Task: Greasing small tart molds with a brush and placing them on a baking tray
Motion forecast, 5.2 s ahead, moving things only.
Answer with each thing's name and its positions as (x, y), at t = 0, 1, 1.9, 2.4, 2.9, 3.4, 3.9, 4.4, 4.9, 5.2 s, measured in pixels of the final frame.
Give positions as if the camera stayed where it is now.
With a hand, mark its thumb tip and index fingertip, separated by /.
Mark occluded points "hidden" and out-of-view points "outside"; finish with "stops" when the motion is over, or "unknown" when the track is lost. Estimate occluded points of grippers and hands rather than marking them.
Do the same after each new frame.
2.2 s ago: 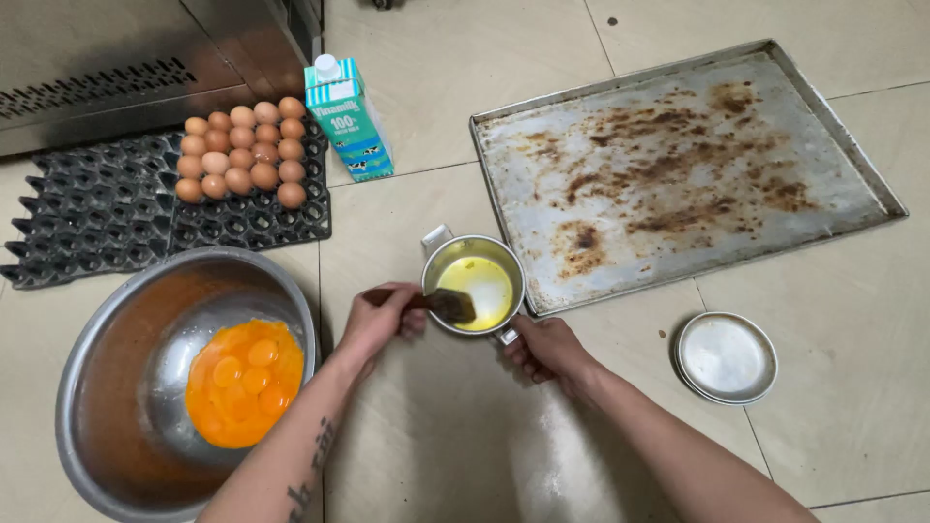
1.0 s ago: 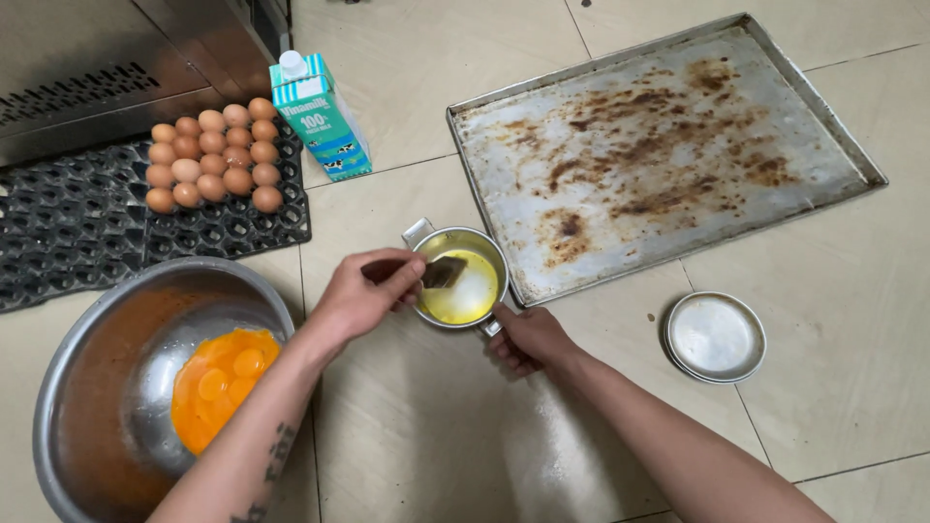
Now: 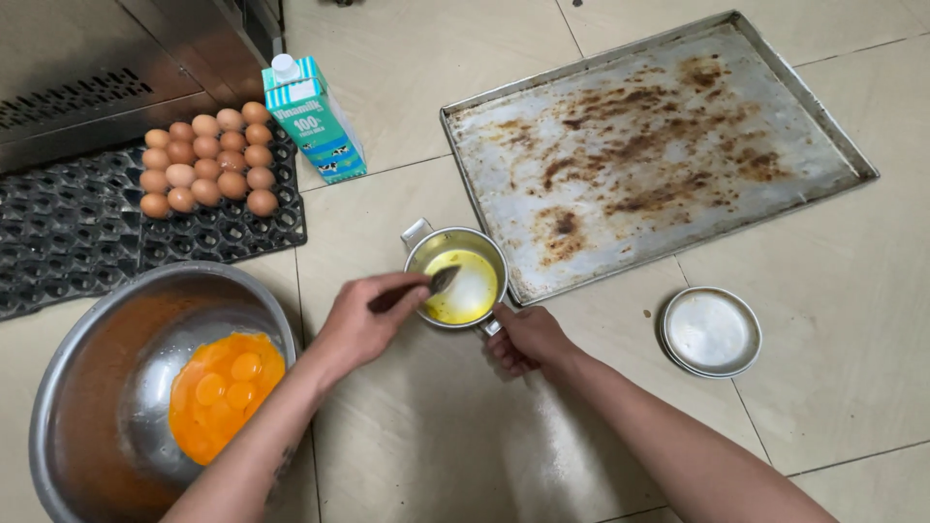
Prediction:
wooden-handled pastry brush: (418, 288) (418, 279) (420, 266) (455, 268) (448, 260) (438, 274) (449, 296) (618, 383) (593, 314) (593, 316)
small round metal tart mold: (712, 330) (712, 330) (709, 315) (651, 322) (625, 321) (607, 333) (603, 333) (610, 329) (627, 314) (625, 311)
left hand: (416, 290)/(425, 277) (417, 275)/(420, 267) (425, 259)/(428, 258) (470, 266)/(469, 265) (465, 258)/(467, 253) (459, 280)/(459, 275) (452, 287)/(458, 274) (605, 431)/(638, 392) (603, 355)/(609, 346) (612, 344)/(613, 333)
right hand: (495, 308)/(492, 345) (485, 321)/(487, 356) (760, 321)/(766, 324) (690, 311)/(684, 314) (693, 282)/(627, 290) (660, 292)/(601, 297) (653, 290)/(596, 295) (661, 286)/(603, 308) (686, 276)/(612, 271) (684, 274)/(612, 270)

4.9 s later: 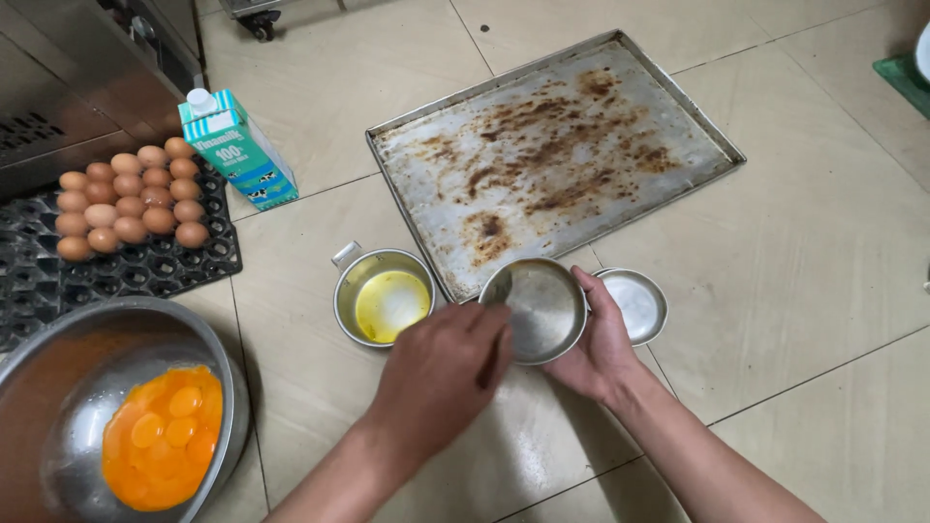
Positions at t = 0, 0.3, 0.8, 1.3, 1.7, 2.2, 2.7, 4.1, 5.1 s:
wooden-handled pastry brush: (494, 312) (494, 314) (533, 381) (521, 347) (518, 358) (497, 323) (339, 266) (437, 338) (485, 352)
small round metal tart mold: (533, 311) (531, 308) (547, 315) (541, 323) (540, 327) (538, 333) (530, 316) stops
left hand: (507, 349)/(510, 339) (513, 337)/(513, 327) (529, 409)/(549, 380) (513, 397)/(543, 365) (507, 397)/(531, 363) (508, 369)/(530, 342) (352, 275)/(357, 266) (434, 345)/(451, 317) (483, 374)/(494, 360)
right hand: (580, 271)/(522, 275) (579, 270)/(522, 274) (591, 269)/(530, 266) (579, 272)/(526, 295) (576, 276)/(530, 299) (566, 276)/(521, 304) (567, 260)/(518, 286) (561, 266)/(510, 284) (564, 270)/(512, 281)

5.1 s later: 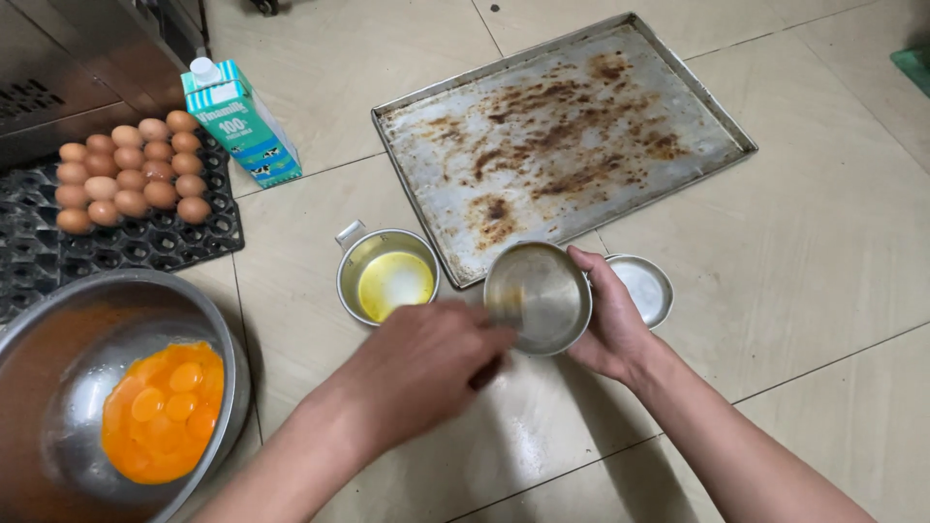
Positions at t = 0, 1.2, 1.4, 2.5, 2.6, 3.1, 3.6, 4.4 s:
wooden-handled pastry brush: (497, 331) (490, 290) (508, 361) (505, 356) (513, 320) (493, 286) (523, 375) (485, 289)
small round metal tart mold: (538, 298) (540, 292) (538, 292) (542, 287) (545, 287) (556, 286) (550, 304) (561, 280)
left hand: (494, 353)/(505, 339) (508, 331)/(515, 321) (513, 362)/(526, 353) (507, 363)/(518, 356) (523, 345)/(543, 334) (498, 328)/(521, 299) (520, 395)/(542, 381) (496, 319)/(513, 295)
right hand: (577, 252)/(522, 263) (580, 252)/(526, 256) (585, 251)/(527, 258) (584, 250)/(525, 233) (583, 252)/(523, 234) (600, 238)/(531, 231) (589, 246)/(525, 258) (607, 232)/(540, 243)

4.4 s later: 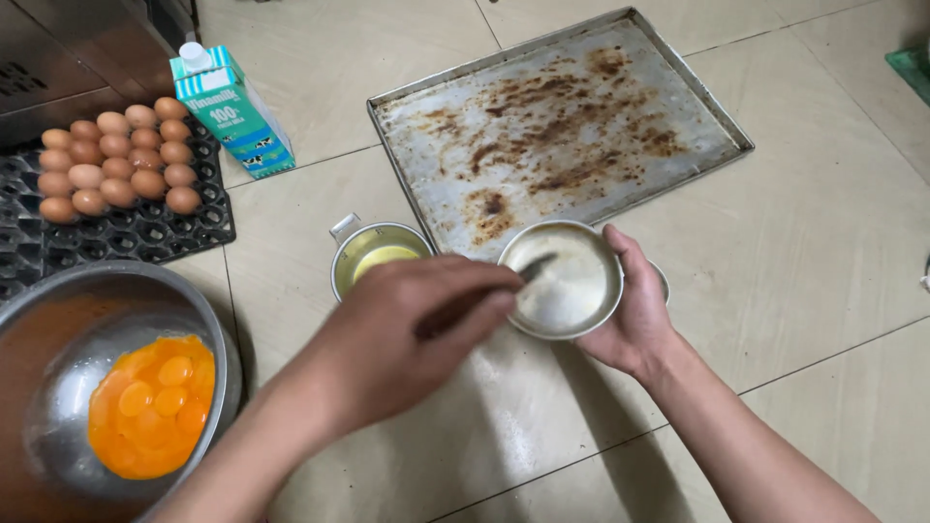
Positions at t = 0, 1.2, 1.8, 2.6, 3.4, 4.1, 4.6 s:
wooden-handled pastry brush: (494, 288) (490, 282) (491, 296) (403, 305) (423, 263) (369, 268) (360, 255)
small round metal tart mold: (559, 280) (539, 295) (547, 282) (613, 56) stops
small round metal tart mold: (658, 285) (658, 285) (658, 285) (658, 285) (648, 280) (546, 299) (544, 308)
left hand: (506, 318)/(522, 294) (506, 323)/(522, 299) (494, 334)/(517, 308) (394, 328)/(397, 308) (424, 273)/(428, 260) (378, 264)/(376, 271) (376, 255)/(376, 254)
right hand: (611, 233)/(542, 242) (594, 244)/(523, 253) (597, 248)/(568, 268) (606, 118)/(633, 102) (686, 270)/(693, 268) (609, 247)/(540, 265) (588, 259)/(531, 276)

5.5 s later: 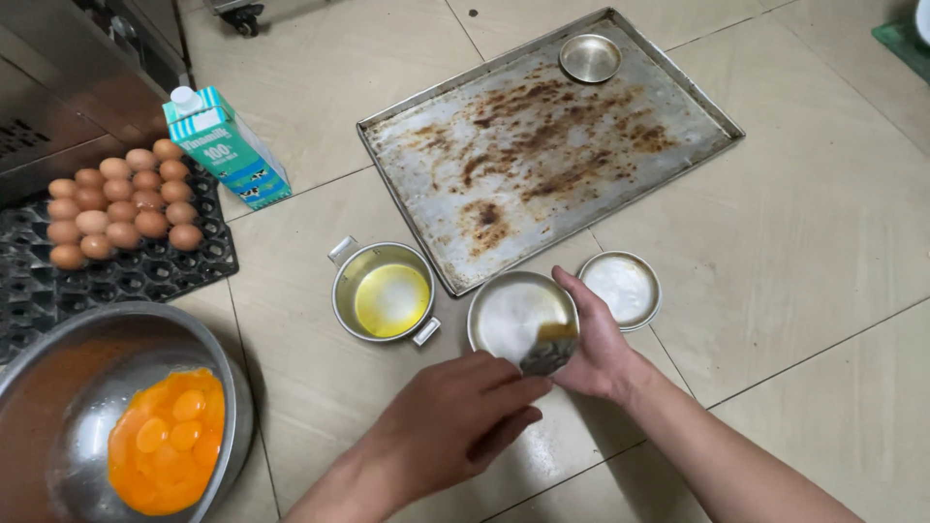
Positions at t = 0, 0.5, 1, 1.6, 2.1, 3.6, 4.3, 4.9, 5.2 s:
wooden-handled pastry brush: (530, 372) (489, 315) (526, 334) (514, 346) (494, 366) (502, 391) (362, 278) (350, 256) (370, 294)
small round metal tart mold: (523, 323) (523, 313) (522, 308) (535, 327) (544, 333) (541, 337) (531, 320) stops
left hand: (525, 412)/(545, 380) (503, 356)/(506, 341) (520, 357)/(520, 357) (511, 399)/(538, 368) (499, 394)/(527, 365) (509, 412)/(535, 388) (372, 270)/(372, 272) (359, 258)/(366, 251) (376, 306)/(386, 292)
right hand: (562, 272)/(504, 301) (563, 263)/(507, 282) (569, 265)/(519, 289) (566, 267)/(509, 301) (568, 273)/(526, 305) (567, 273)/(524, 313) (564, 255)/(519, 288) stops

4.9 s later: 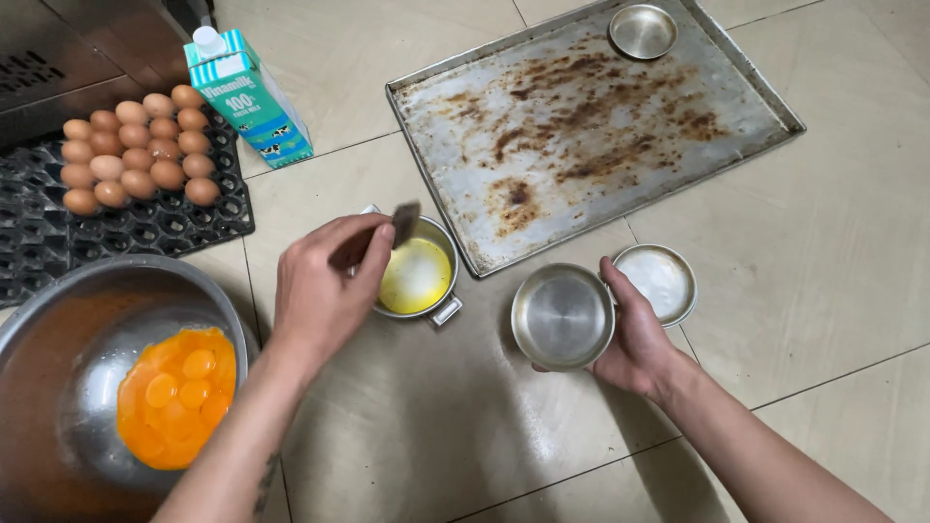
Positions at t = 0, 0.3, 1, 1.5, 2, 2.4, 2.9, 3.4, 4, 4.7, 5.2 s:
wooden-handled pastry brush: (381, 237) (398, 278) (526, 377) (527, 382) (548, 353) (537, 366) (522, 372) (527, 327) (524, 318) (545, 361) (540, 381)
small round metal tart mold: (562, 317) (563, 313) (567, 320) (561, 319) (567, 309) (575, 304) (565, 302) (565, 302) (569, 298) (574, 294) (565, 312)
left hand: (391, 240)/(398, 232) (404, 291)/(415, 276) (519, 390)/(540, 371) (518, 385)/(529, 374) (537, 387)/(555, 363) (523, 381)/(542, 367) (511, 373)/(519, 377) (518, 367)/(540, 348) (522, 361)/(538, 344) (530, 378)/(551, 371) (557, 396)/(587, 377)
right hand: (604, 255)/(550, 283) (602, 252)/(548, 279) (613, 265)/(554, 280) (605, 264)/(550, 278) (620, 258)/(552, 273) (625, 256)/(556, 265) (619, 256)/(555, 270) (619, 256)/(551, 260) (623, 257)/(552, 245) (638, 249)/(561, 244) (621, 266)/(544, 252)

